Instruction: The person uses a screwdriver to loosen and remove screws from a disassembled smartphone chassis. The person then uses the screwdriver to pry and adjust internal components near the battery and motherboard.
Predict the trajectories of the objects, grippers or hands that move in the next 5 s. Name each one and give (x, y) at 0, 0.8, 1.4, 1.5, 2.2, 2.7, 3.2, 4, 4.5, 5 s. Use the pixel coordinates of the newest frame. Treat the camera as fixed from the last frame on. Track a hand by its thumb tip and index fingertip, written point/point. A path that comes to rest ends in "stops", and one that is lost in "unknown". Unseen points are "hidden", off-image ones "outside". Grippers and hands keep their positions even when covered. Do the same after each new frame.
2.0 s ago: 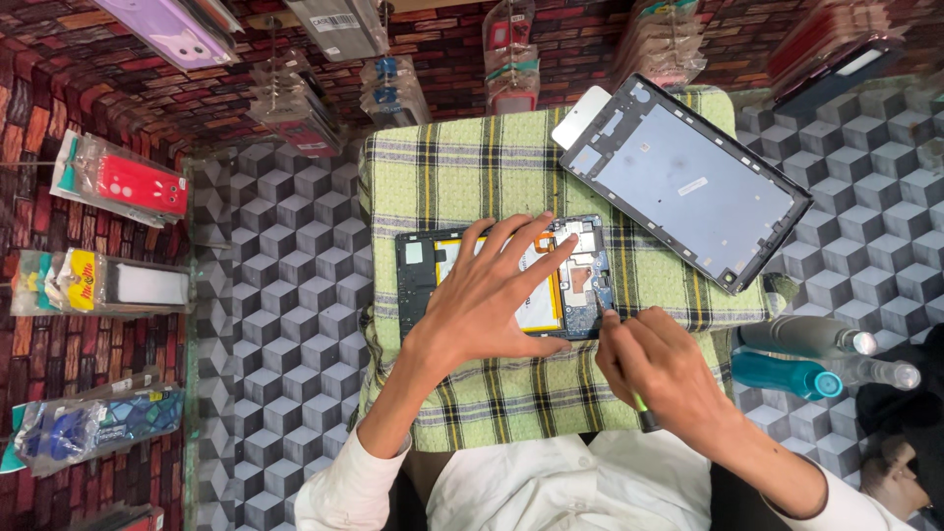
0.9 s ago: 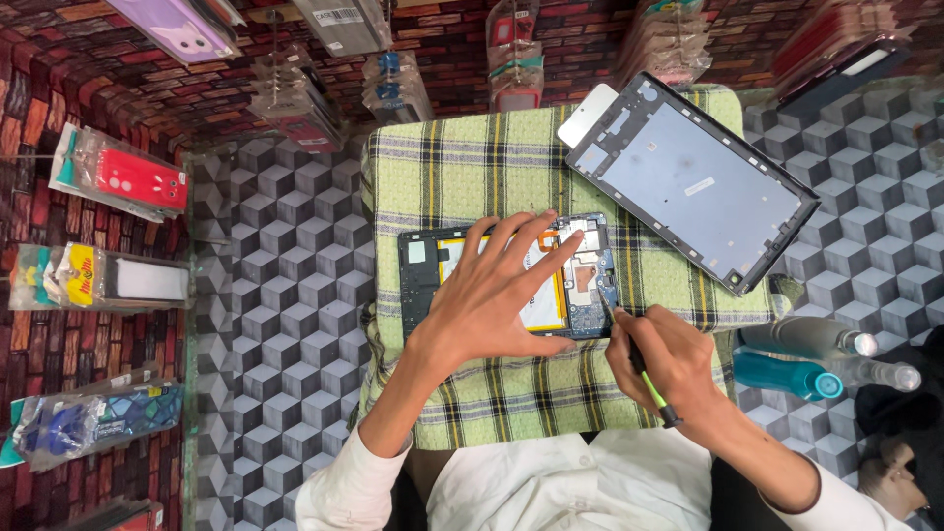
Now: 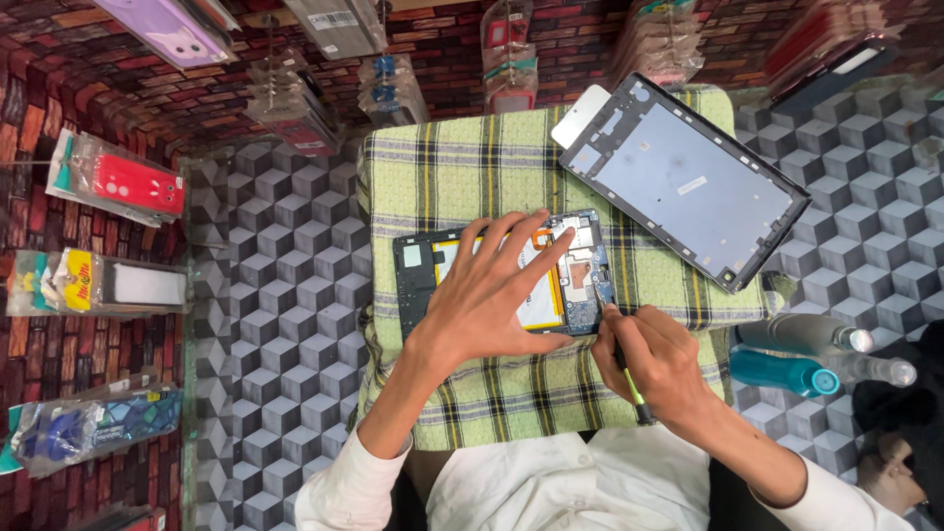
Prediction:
green and black screwdriver: (625, 372) (632, 365) (623, 387) (623, 387) (638, 358) (614, 389) (618, 387) (653, 345) (645, 348) (624, 391)

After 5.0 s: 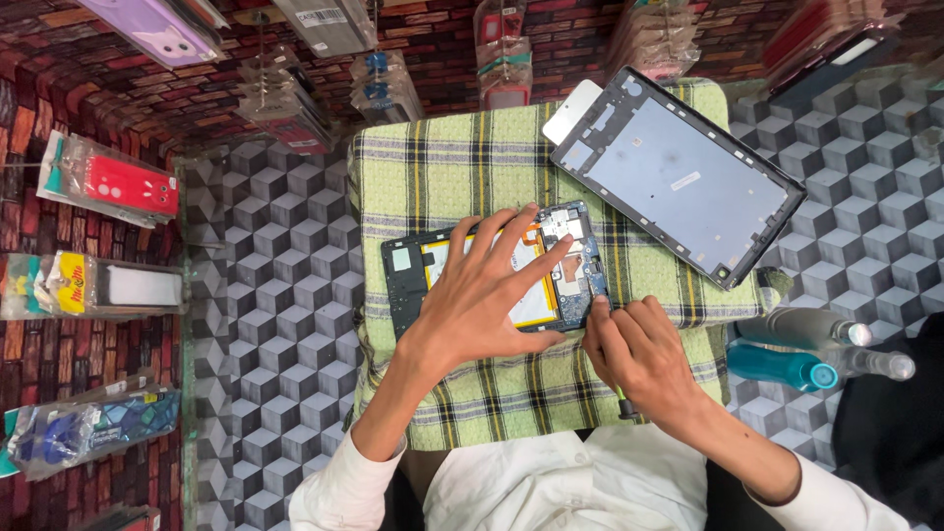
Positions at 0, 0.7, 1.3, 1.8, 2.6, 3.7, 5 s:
green and black screwdriver: (619, 392) (632, 354) (628, 399) (644, 349) (643, 344) (638, 362) (653, 343)
left hand: (552, 342)/(570, 239) (552, 344)/(569, 242) (554, 343)/(571, 244) (553, 344)/(570, 242) (552, 342)/(573, 248) (549, 338)/(574, 254) (548, 341)/(575, 260)
right hand: (594, 317)/(594, 301) (604, 316)/(605, 307) (593, 317)/(594, 304) (615, 310)/(608, 297) (612, 306)/(605, 294) (602, 314)/(599, 297) (617, 308)/(609, 293)

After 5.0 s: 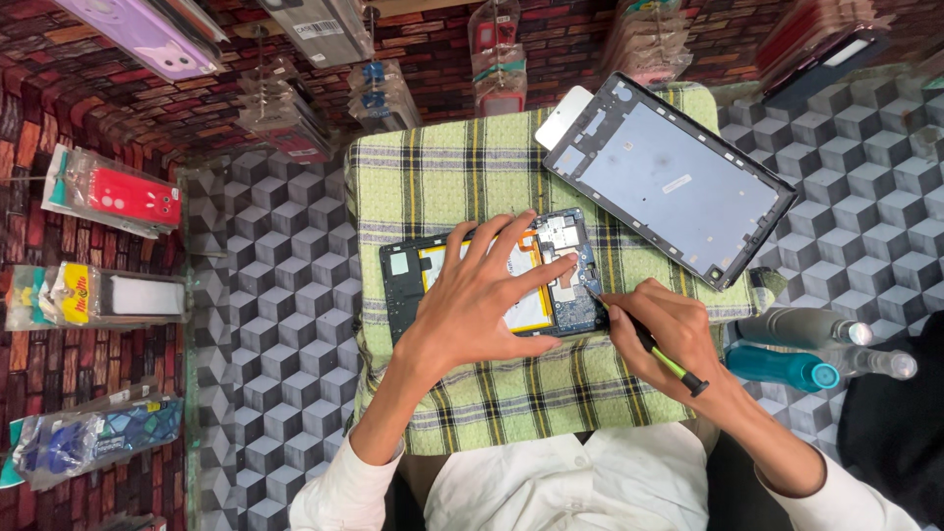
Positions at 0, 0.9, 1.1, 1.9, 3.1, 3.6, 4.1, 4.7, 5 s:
green and black screwdriver: (651, 345) (633, 353) (637, 376) (656, 328) (664, 315) (659, 318) (669, 314) stops
left hand: (546, 344)/(572, 263) (549, 344)/(574, 264) (547, 343)/(573, 265) (551, 347)/(577, 265) (551, 347)/(576, 269) (551, 348)/(574, 267) (550, 356)/(574, 275) (552, 357)/(574, 274) (554, 354)/(549, 221)
right hand: (615, 310)/(606, 295) (604, 315)/(600, 301) (598, 312)/(598, 307) (620, 301)/(612, 291) (620, 298)/(612, 292) (614, 314)/(616, 296) (637, 305)/(632, 294) stops

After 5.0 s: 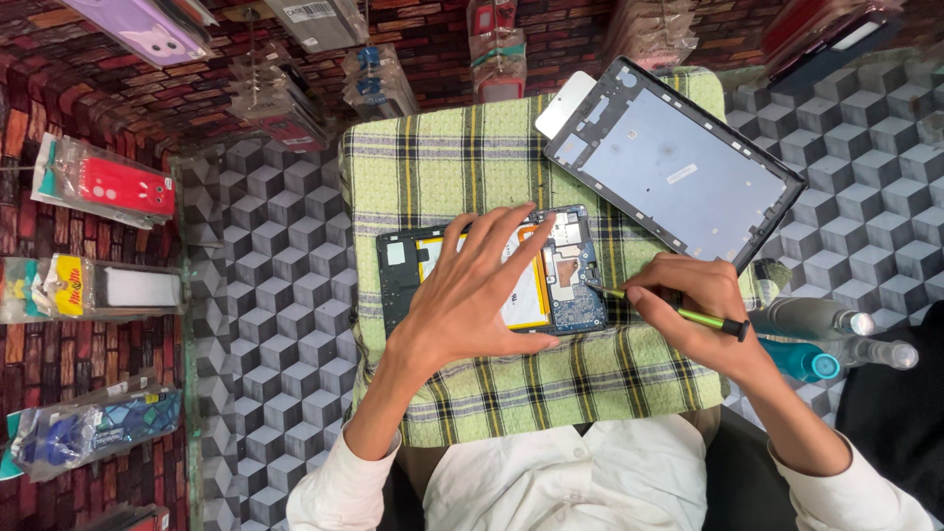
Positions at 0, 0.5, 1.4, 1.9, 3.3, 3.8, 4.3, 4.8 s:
green and black screwdriver: (671, 308) (666, 309) (662, 319) (659, 319) (640, 351) (661, 319) (655, 314) (646, 360)
right hand: (636, 293)/(633, 294) (628, 296)/(622, 285) (628, 301)/(615, 289) (626, 303)/(616, 286) (596, 354)/(605, 352) (627, 302)/(618, 281) (624, 298)/(615, 269) (595, 332)/(590, 290)

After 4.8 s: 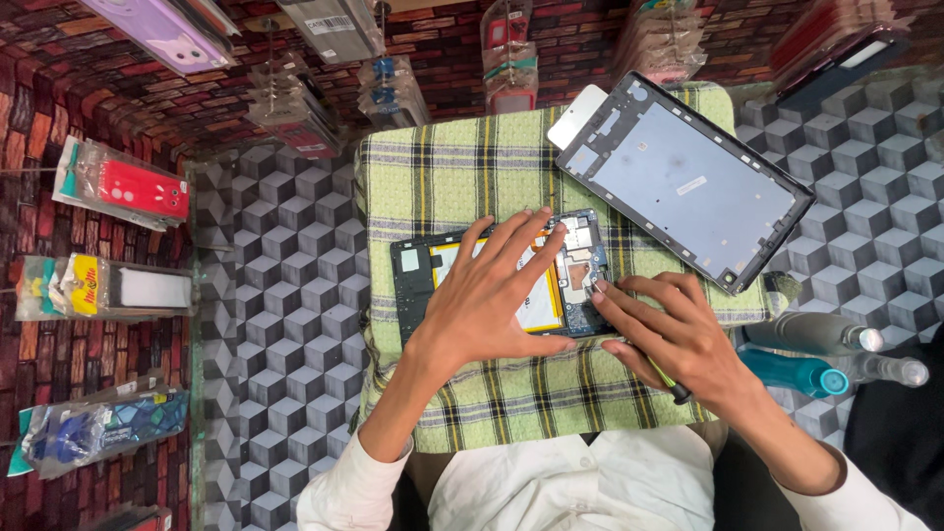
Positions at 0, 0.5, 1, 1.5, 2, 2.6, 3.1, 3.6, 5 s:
green and black screwdriver: (655, 366) (676, 337) (673, 328) (674, 321) (673, 321) (672, 322) (669, 323) stops
right hand: (604, 338)/(600, 296) (640, 316)/(631, 292) (632, 316)/(643, 302) (632, 315)/(631, 294) (630, 315)/(631, 294) (629, 317)/(626, 296) (627, 317)/(625, 298) (624, 317)/(620, 296) (622, 323)/(616, 296)

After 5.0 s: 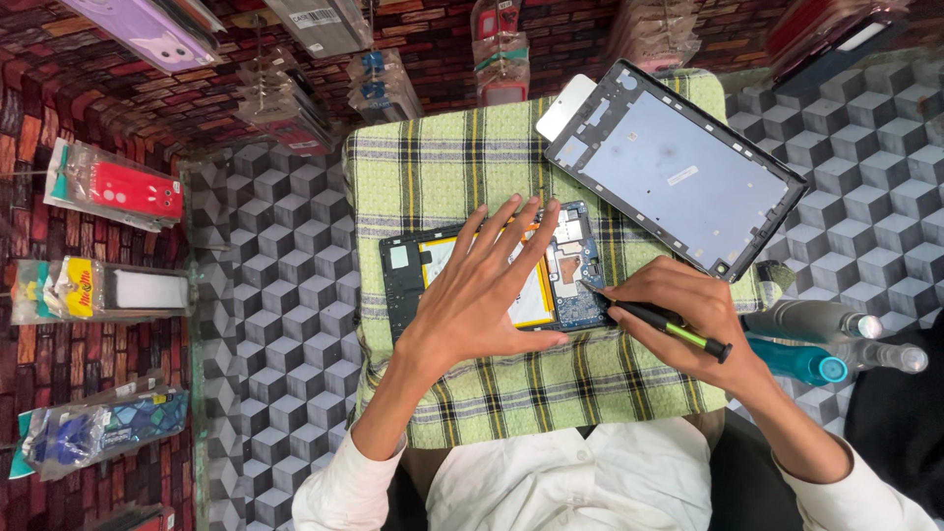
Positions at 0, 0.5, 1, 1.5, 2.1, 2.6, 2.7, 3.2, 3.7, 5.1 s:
green and black screwdriver: (659, 323) (663, 323) (666, 319) (673, 319) (676, 318) (678, 321) (677, 321) (673, 323) (667, 325) (683, 327)
left hand: (566, 346)/(551, 204) (565, 347)/(552, 205) (566, 347)/(554, 204) (567, 347)/(555, 203) (566, 347)/(554, 203) (562, 344)/(556, 203) (562, 345)/(555, 202) (569, 348)/(558, 206) (567, 346)/(560, 207) (558, 353)/(570, 220)
right hand: (615, 317)/(609, 290) (621, 313)/(614, 290) (621, 309)/(617, 290) (628, 306)/(624, 290) (630, 308)/(626, 292) (632, 306)/(632, 301) (631, 308)/(631, 302) (627, 308)/(629, 306) (622, 311)/(617, 295) (629, 320)/(631, 309)

